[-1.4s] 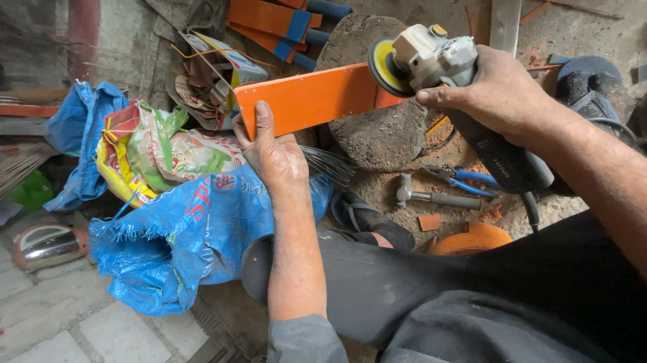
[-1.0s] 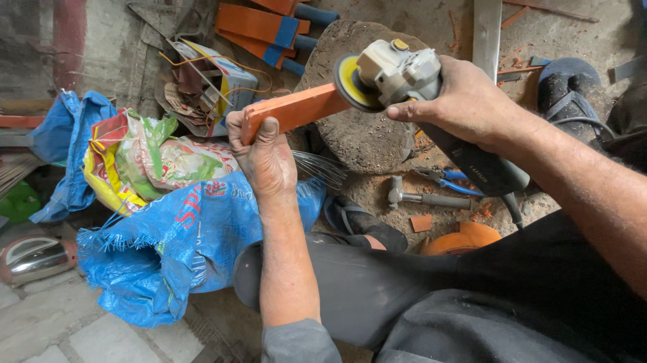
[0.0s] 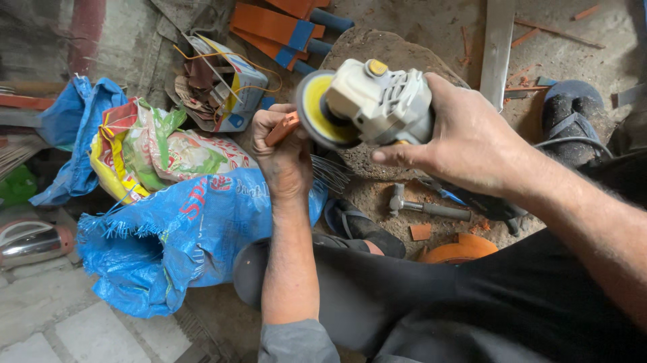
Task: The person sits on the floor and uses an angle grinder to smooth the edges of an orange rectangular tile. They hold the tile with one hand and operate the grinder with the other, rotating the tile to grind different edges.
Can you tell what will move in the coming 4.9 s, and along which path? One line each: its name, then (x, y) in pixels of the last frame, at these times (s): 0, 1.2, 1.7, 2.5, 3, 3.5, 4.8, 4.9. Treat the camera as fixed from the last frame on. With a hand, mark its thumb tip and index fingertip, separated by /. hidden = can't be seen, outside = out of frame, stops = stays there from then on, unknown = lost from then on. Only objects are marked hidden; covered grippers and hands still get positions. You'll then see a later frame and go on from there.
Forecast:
orange rectangular tile: (283, 128) (285, 135) (292, 133) (294, 131) (304, 123) (282, 137) (288, 143) (288, 140)
angle grinder with yellow disc: (404, 121) (411, 117) (419, 110) (422, 119) (431, 115) (415, 117) (431, 125) (429, 117)
left hand: (303, 128)/(286, 122) (315, 128)/(295, 123) (320, 132)/(297, 126) (314, 132)/(294, 126) (310, 134)/(290, 126) (310, 134)/(291, 130) (315, 132)/(298, 133) (314, 133)/(298, 132)
right hand: (384, 161)/(410, 98) (400, 166)/(431, 83) (402, 159)/(432, 88) (396, 155)/(413, 93) (393, 142)/(419, 95) (405, 174)/(418, 85) (431, 178)/(457, 96) (431, 176)/(465, 94)

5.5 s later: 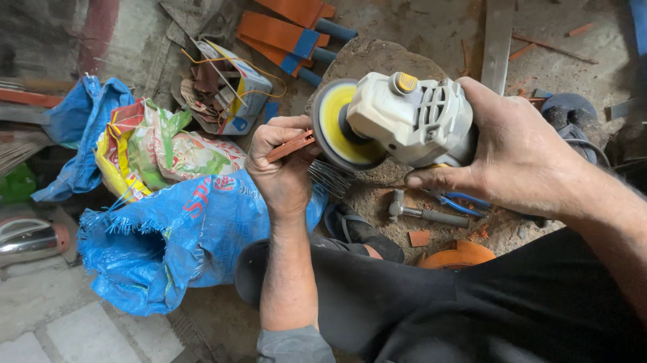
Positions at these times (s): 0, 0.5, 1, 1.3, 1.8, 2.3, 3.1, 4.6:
orange rectangular tile: (290, 147) (289, 151) (301, 144) (295, 147) (290, 151) (300, 144) stops
right hand: (421, 185)/(440, 112) (409, 188)/(422, 102) (412, 177)/(434, 102) (409, 179)/(429, 104) (414, 187)/(431, 111) (433, 176)/(465, 106) (423, 181)/(462, 94) (424, 181)/(455, 107)

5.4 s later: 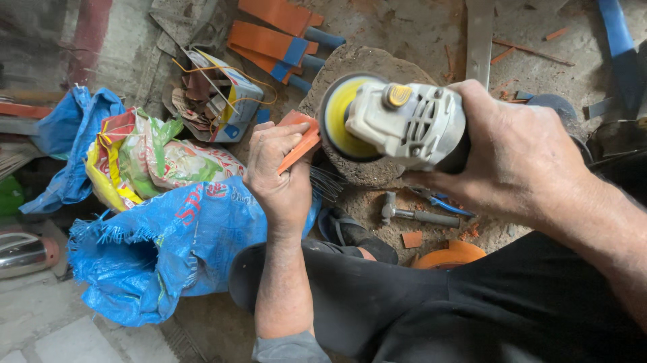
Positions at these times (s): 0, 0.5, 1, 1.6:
orange rectangular tile: (300, 141) (302, 147) (294, 158) (290, 157)
right hand: (415, 181)/(451, 103) (422, 177)/(457, 107) (421, 182)/(444, 112) (407, 183)/(426, 110)

